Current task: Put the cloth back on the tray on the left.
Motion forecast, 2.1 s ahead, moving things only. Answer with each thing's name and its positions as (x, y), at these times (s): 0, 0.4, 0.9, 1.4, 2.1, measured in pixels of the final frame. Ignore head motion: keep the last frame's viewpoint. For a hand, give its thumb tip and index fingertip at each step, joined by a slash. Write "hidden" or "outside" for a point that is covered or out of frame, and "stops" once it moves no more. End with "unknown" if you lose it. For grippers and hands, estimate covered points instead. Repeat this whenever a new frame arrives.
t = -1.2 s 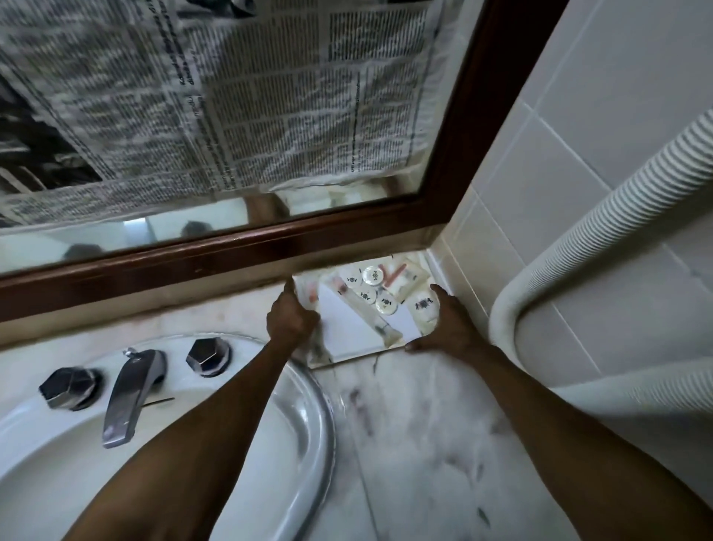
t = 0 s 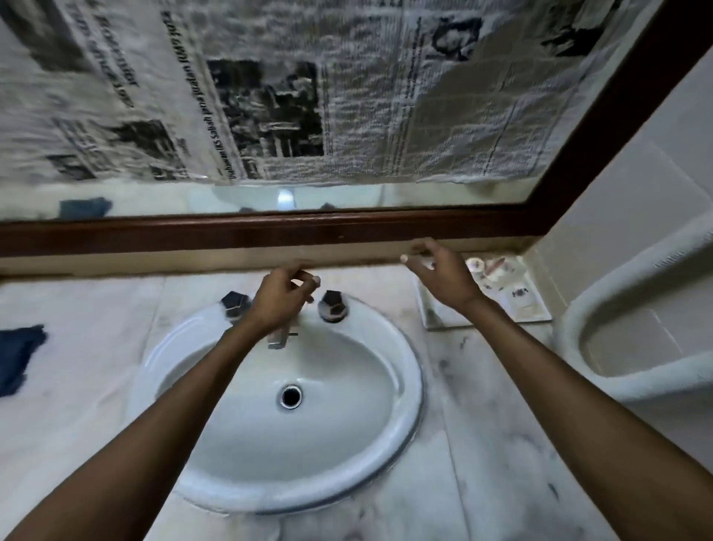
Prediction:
blue cloth: (13, 357) (13, 357) (13, 357) (18, 362) outside
left hand: (315, 279)/(317, 276) (77, 344)/(95, 341) outside outside outside
right hand: (403, 261)/(409, 253) (162, 313)/(175, 303) (20, 376)/(46, 365) (41, 347)/(59, 333) outside/(25, 323)

